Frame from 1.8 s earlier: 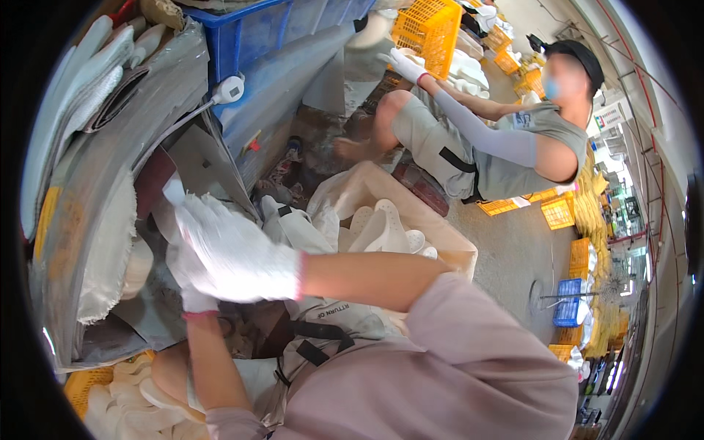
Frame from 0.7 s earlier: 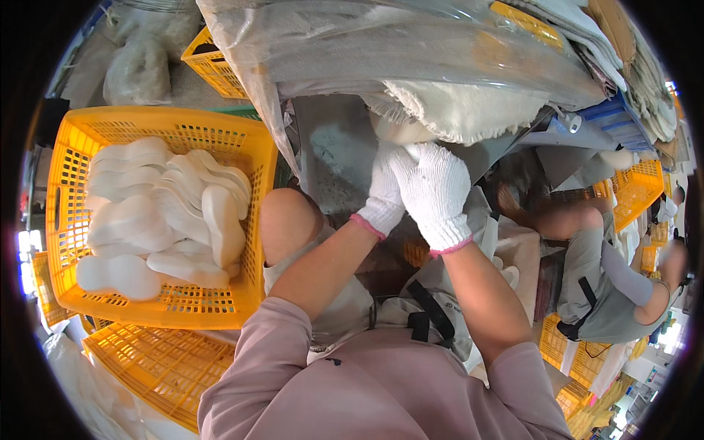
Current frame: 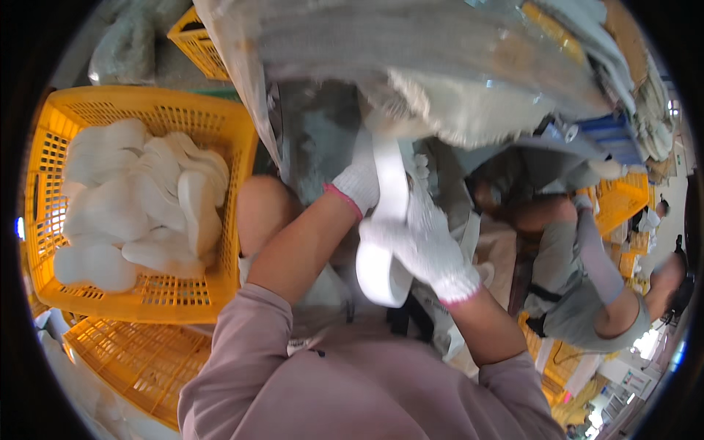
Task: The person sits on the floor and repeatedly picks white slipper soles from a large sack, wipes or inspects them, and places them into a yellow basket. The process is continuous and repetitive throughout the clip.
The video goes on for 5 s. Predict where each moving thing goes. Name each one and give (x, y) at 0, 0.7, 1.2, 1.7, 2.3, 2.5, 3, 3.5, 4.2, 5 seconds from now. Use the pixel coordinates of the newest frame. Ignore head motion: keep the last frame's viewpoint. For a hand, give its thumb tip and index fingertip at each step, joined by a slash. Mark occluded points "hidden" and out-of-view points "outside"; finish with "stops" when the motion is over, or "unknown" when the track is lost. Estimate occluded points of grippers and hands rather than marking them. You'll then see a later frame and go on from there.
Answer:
white slipper sole: (388, 214) (400, 172) (384, 165) (385, 150) (395, 221) (393, 184) (419, 228) (485, 283) hidden hidden
white slipper sole: (199, 212) (199, 212) (199, 212) (199, 212) (199, 212) (199, 212) (199, 212) (191, 216) (389, 220) (407, 144)
left hand: (368, 105)/(411, 122) (353, 119)/(402, 130) (370, 118)/(396, 120) (354, 124)/(385, 125) (349, 117)/(392, 119) (339, 117)/(385, 116) (363, 147)/(407, 146) (225, 187)/(202, 181) (367, 244)/(346, 207) (370, 130)/(350, 128)
right hand: (372, 196)/(378, 171) (385, 206)/(406, 190) (364, 174)/(393, 158) (358, 170)/(382, 157) (379, 203)/(380, 175) (392, 228)/(401, 216) (434, 284)/(434, 261) (467, 250)/(471, 231) (453, 277)/(461, 249) (447, 163)/(466, 150)

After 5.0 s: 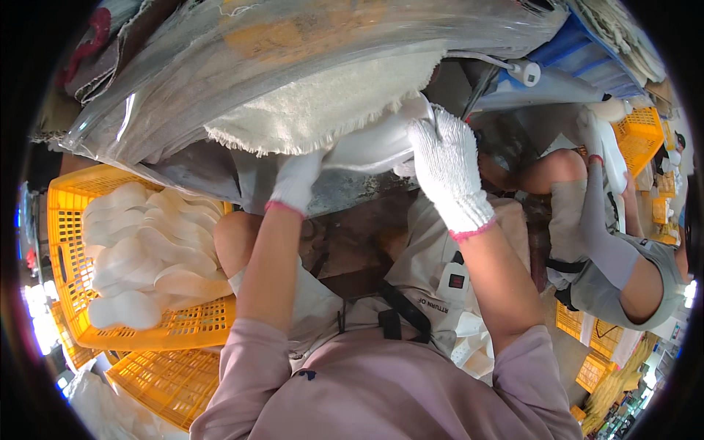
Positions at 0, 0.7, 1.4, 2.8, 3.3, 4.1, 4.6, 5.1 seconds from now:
white slipper sole: (372, 143) (435, 130) (402, 170) (344, 162) (348, 206) (331, 168) (359, 216) (343, 162)
left hand: (332, 140)/(318, 142) (401, 110)/(398, 114) (402, 146)/(396, 133) (371, 157)/(366, 150) (311, 117)/(352, 124) (313, 144)/(345, 138) (297, 130)/(340, 127) (304, 124)/(339, 116)
right hand: (400, 154)/(415, 135) (434, 159)/(467, 128) (399, 195)/(401, 154) (325, 173)/(339, 165) (318, 213)/(320, 206) (321, 195)/(336, 165) (317, 197)/(312, 176) (334, 186)/(340, 176)

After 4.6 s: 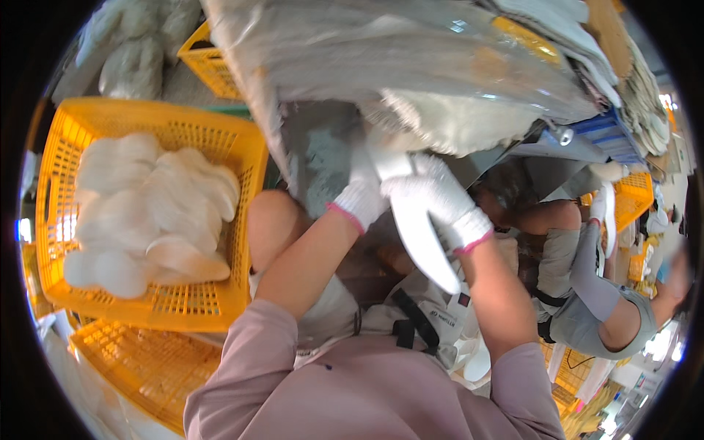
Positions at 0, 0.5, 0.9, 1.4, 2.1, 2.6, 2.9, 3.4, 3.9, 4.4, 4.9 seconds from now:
white slipper sole: (414, 220) (400, 169) (401, 169) (426, 231) hidden hidden hidden hidden hidden hidden hidden
white slipper sole: (106, 272) (106, 272) (106, 272) (106, 272) (106, 272) (106, 272) (106, 272) (134, 260) (216, 238) (219, 253) (465, 237)
white slipper sole: hidden hidden hidden hidden hidden hidden hidden hidden (174, 181) (186, 172) (186, 172)
stack of white slipper soles: (119, 222) (119, 222) (119, 222) (119, 222) (119, 222) (135, 226) (121, 232) (137, 223) (196, 177) (222, 193) (222, 193)
left hand: (358, 127)/(397, 136) (355, 123)/(388, 126) (380, 129)/(416, 126) (371, 151)/(406, 146) (185, 182)/(176, 193) (104, 194)/(93, 201) (190, 216)/(174, 207) (89, 225)/(87, 226) (264, 206)/(227, 180) (195, 251)/(191, 235) (419, 210)/(402, 185)
right hand: (386, 194)/(376, 173) (394, 188)/(400, 180) (400, 191)/(407, 185) (438, 272)/(432, 252) (487, 312)/(491, 305) (478, 270)/(481, 260) (477, 250)/(480, 244) (470, 261)/(475, 253) (424, 270)/(426, 256) (411, 290)/(412, 274) (516, 273)/(517, 261)

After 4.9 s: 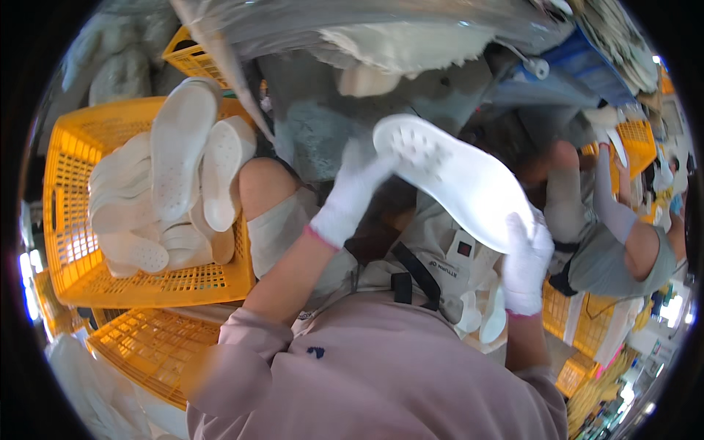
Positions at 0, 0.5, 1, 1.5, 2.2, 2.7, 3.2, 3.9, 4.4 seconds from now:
white slipper sole: (456, 181) (432, 108) (418, 151) (392, 112) (386, 144) (378, 116) (393, 171) (385, 141) (375, 127)
left hand: (399, 152)/(384, 135) (390, 83)/(399, 84) (418, 126)/(408, 117) (382, 108)/(359, 107) (337, 99)/(380, 95) (360, 104)/(382, 102) (348, 102)/(380, 107) (342, 100)/(376, 98) (353, 108)/(381, 109)
right hand: (512, 211)/(512, 201) (436, 138)/(457, 129) (432, 115)/(440, 107) (441, 87)/(442, 91) (378, 169)/(378, 145) (363, 129)/(372, 124) (371, 150)/(369, 121) (363, 154)/(386, 135) (354, 148)/(379, 123)

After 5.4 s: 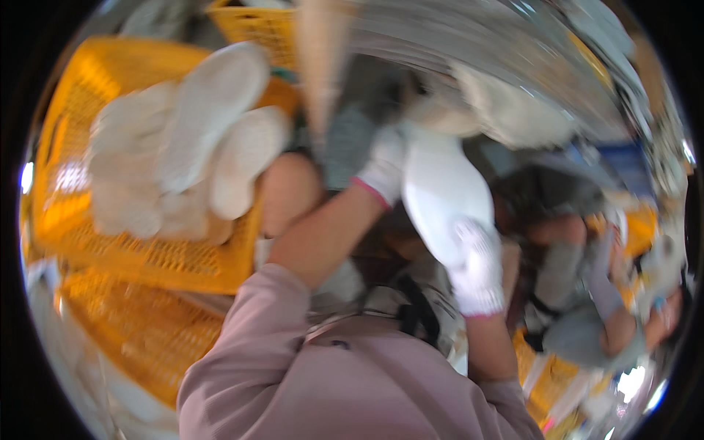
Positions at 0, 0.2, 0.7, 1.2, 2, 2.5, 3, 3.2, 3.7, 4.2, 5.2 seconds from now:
white slipper sole: (443, 192) (489, 238) hidden hidden hidden hidden hidden hidden hidden hidden hidden
white slipper sole: (211, 112) (211, 112) (164, 142) (475, 232) (460, 187) (442, 144) (480, 168) (435, 188) (434, 144) (419, 197) (424, 146)
left hand: (414, 117)/(447, 119) (371, 192)/(359, 175) (180, 148)/(187, 119) (454, 177)/(451, 173) (461, 162)/(448, 147) (407, 134)/(381, 126) (465, 156)/(470, 159) (412, 120)/(440, 131) (435, 143)/(439, 127) (404, 117)/(442, 131) (387, 124)/(412, 124)
right hand: (458, 234)/(457, 217) (488, 285)/(491, 266) (467, 291)/(475, 274) (507, 284)/(510, 269) (479, 167)/(487, 156) (492, 137)/(490, 138) (469, 216)/(467, 196) (422, 222)/(433, 191) (420, 152)/(429, 145) (404, 208)/(418, 180) (405, 156)/(428, 147)

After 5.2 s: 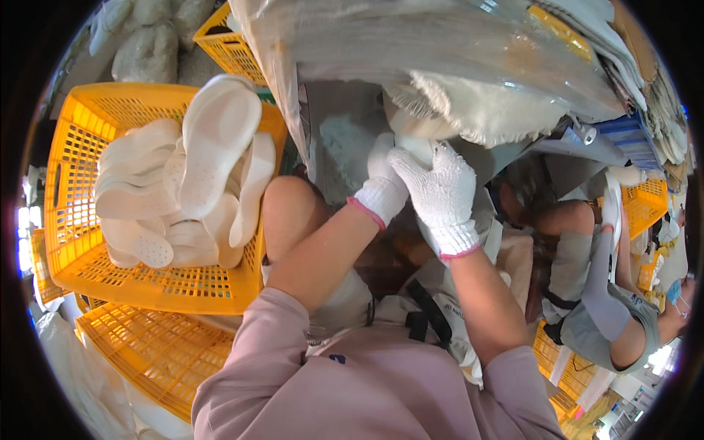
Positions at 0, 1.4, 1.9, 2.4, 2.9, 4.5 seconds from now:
white slipper sole: (415, 152) (515, 288) hidden hidden hidden hidden
white slipper sole: (216, 145) (199, 146) (181, 238) (482, 228) (426, 157) (417, 170)
left hand: (377, 133)/(403, 130) (250, 157)/(216, 137) (200, 251)/(204, 222) (471, 178)/(474, 177) (395, 154)/(385, 144) (399, 132)/(418, 137)
right hand: (395, 166)/(418, 153) (500, 291)/(501, 275) (458, 288)/(469, 263) (483, 300)/(498, 277) (484, 136)/(474, 141) (411, 183)/(418, 177)

